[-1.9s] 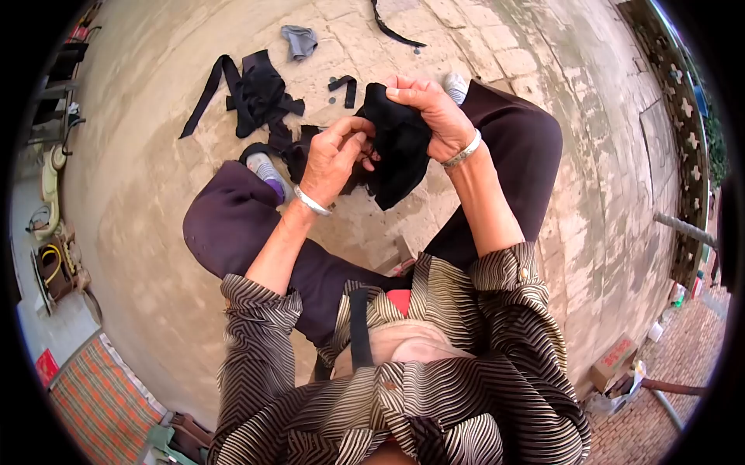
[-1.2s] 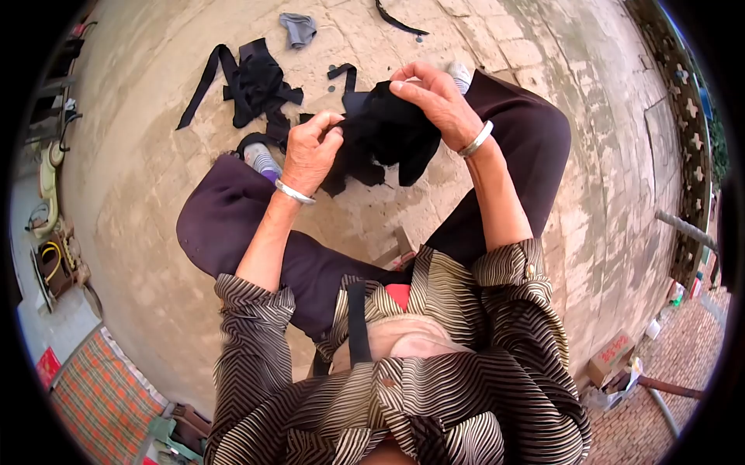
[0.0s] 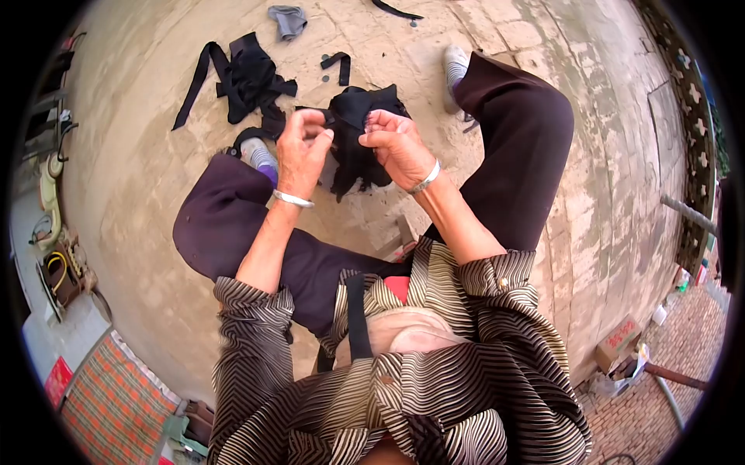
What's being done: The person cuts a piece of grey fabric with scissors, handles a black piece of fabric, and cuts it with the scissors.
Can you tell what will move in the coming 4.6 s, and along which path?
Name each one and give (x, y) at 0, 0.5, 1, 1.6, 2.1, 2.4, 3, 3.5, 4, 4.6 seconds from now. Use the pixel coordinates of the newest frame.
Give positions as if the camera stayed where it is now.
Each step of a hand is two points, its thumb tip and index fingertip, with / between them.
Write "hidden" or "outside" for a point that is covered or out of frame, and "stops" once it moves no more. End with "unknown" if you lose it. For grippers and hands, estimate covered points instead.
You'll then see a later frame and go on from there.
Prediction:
large black fabric piece: (352, 130) (343, 123) (330, 144) (328, 167) (331, 155) (330, 157) (322, 165) (345, 154) (349, 143) (287, 110)
left hand: (328, 133)/(322, 117) (317, 111)/(315, 109) (323, 121)/(318, 142) (310, 150)/(303, 165) (312, 156)/(283, 171) (306, 150)/(277, 167) (309, 157)/(298, 168) (337, 146)/(325, 134) (306, 112)/(312, 106) (226, 65)/(217, 90)
right hand: (363, 137)/(369, 121) (365, 151)/(357, 101) (336, 171)/(332, 129) (357, 140)/(344, 124) (381, 125)/(375, 113) (378, 131)/(371, 123) (352, 150)/(345, 140) (344, 119)/(340, 109) (365, 117)/(366, 101) (372, 75)/(373, 71)

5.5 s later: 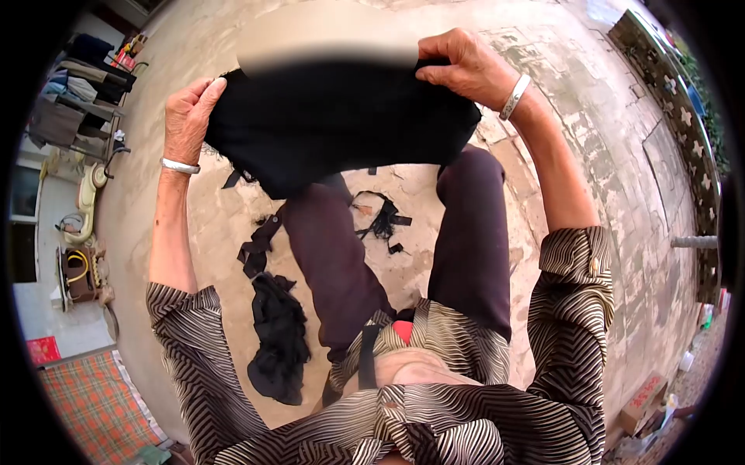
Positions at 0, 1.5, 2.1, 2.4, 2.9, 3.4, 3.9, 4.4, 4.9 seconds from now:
large black fabric piece: (338, 119) (382, 217) (400, 212) (383, 212) (372, 197) (362, 210) (368, 209) (376, 213) (399, 210)
left hand: (223, 82)/(220, 100) (307, 269)/(305, 252) (362, 276)/(361, 268) (363, 257)/(358, 241) (352, 260)/(358, 244) (356, 272)/(359, 257) (370, 263)/(359, 246) (357, 276)/(357, 256) (380, 296)/(385, 286)
right hand: (422, 76)/(423, 69) (520, 242)/(508, 229) (555, 196)/(547, 187) (532, 209)/(523, 194) (358, 232)/(371, 223) (372, 220)/(377, 223) (376, 214)/(379, 221) (388, 229)/(389, 237) (500, 254)/(494, 259)

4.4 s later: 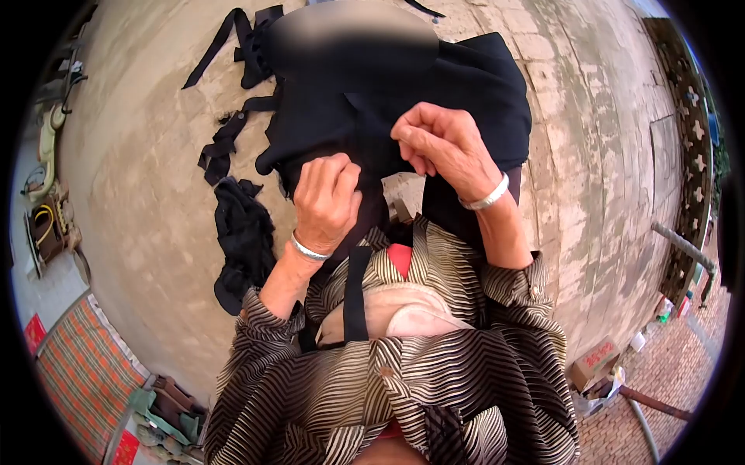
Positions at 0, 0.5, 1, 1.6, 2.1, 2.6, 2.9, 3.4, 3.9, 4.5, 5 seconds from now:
large black fabric piece: (384, 107) (417, 108) (403, 94) (434, 91) (416, 103) (413, 108) (415, 105) (421, 108) (417, 116) (403, 106) (421, 111)
left hand: (347, 188)/(351, 163) (378, 217)/(389, 207) (378, 143)/(392, 131) (234, 129)/(266, 99) (249, 140)/(271, 117) (364, 155)/(376, 151) (407, 152)/(420, 149) (417, 160)/(435, 157) (420, 180)/(423, 199) (437, 170)/(446, 176) (458, 171)/(466, 181)
right hand: (403, 131)/(401, 141) (527, 188)/(517, 191) (512, 122)/(502, 135) (563, 121)/(559, 135) (523, 161)/(514, 155) (538, 149)/(537, 148) (550, 138)/(542, 131) (530, 174)/(528, 158) (537, 117)/(534, 108) (522, 70)/(522, 78) (537, 144)/(520, 158)

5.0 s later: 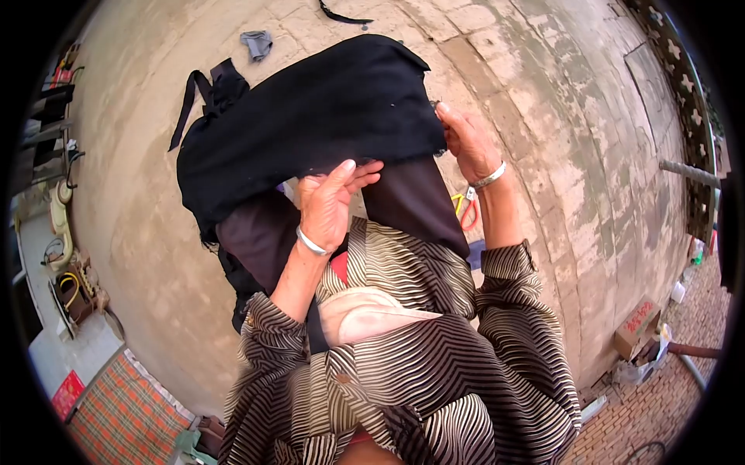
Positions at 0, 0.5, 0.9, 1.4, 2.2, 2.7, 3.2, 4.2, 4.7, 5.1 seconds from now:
large black fabric piece: (309, 122) (308, 119) (306, 114) (298, 120) (309, 127) (288, 129) (291, 103) (296, 68) (309, 126) (312, 124)
left hand: (349, 163)/(360, 170) (347, 141)/(364, 141) (273, 160)/(286, 146) (249, 165)/(278, 160) (233, 186)/(266, 195) (236, 194)/(227, 187) (197, 169)/(192, 167) (167, 151)/(169, 145) (205, 185)/(204, 170) (307, 179)/(313, 178)
right hand: (438, 107)/(433, 128) (435, 144)/(440, 148) (432, 139)/(434, 137) (438, 117)/(433, 110) (482, 106)/(473, 85) (487, 97)/(475, 84) (485, 37)/(472, 34) (478, 79)/(490, 86) (440, 175)/(436, 169) (449, 169)/(441, 161)

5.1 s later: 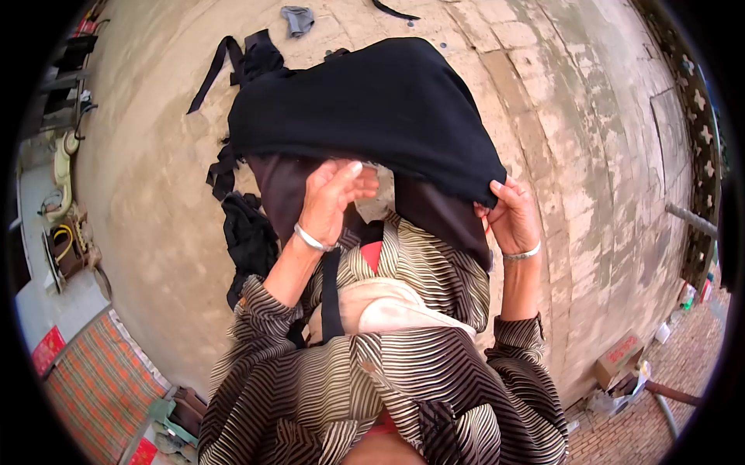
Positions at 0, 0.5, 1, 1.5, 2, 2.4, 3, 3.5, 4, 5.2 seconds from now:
large black fabric piece: (367, 110) (414, 116) (405, 113) (392, 119) (399, 99) (381, 101) (372, 109) (389, 114) (387, 118) (380, 131)
scissors with red and yellow handles: (486, 212) (486, 212) (488, 204) (484, 199) (511, 184) (536, 227) (472, 271) (482, 268) (550, 268) (545, 234)
left hand: (355, 165)/(360, 165) (365, 146)/(370, 149) (388, 163)/(380, 131) (389, 162)/(383, 136) (410, 157)/(408, 134) (417, 161)/(420, 169) (428, 165)/(423, 183) (446, 168)/(453, 175) (462, 172)/(467, 181) (456, 197)/(454, 204)
right hand: (494, 181)/(487, 172) (487, 225)/(484, 226) (480, 204)/(489, 208) (482, 200)/(488, 202) (514, 181)/(512, 183) (535, 219)/(528, 216) (472, 282)/(482, 262) (492, 297)/(497, 258) (532, 288)/(537, 276) (542, 265)/(557, 250)

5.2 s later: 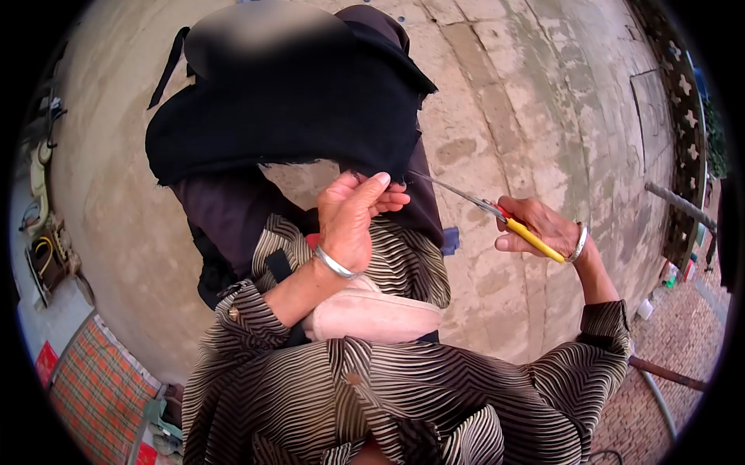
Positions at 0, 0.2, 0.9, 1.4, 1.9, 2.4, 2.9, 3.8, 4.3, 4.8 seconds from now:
large black fabric piece: (297, 110) (296, 112) (286, 109) (289, 111) (286, 112) (281, 112) (278, 117) (276, 121) (276, 122) (275, 127)
scissors with red and yellow handles: (495, 212) (489, 212) (462, 192) (460, 200) (454, 201) (453, 200) (441, 199) (446, 197) (444, 199) (434, 201)
left hand: (384, 174)/(384, 182) (382, 176)/(384, 183) (379, 178)/(383, 182) (377, 180)/(382, 184) (378, 181)/(383, 184) (376, 181)/(383, 183) (377, 183)/(385, 186) (311, 169)/(325, 177) (332, 168)/(338, 173) (333, 175)/(339, 178)
right hand: (492, 246)/(513, 228) (485, 250)/(505, 222) (456, 226)/(484, 205) (459, 234)/(476, 215) (445, 231)/(476, 211) (440, 227)/(479, 216) (433, 233)/(460, 212) (434, 220)/(465, 214) (433, 224)/(462, 217) (430, 239)/(454, 216)

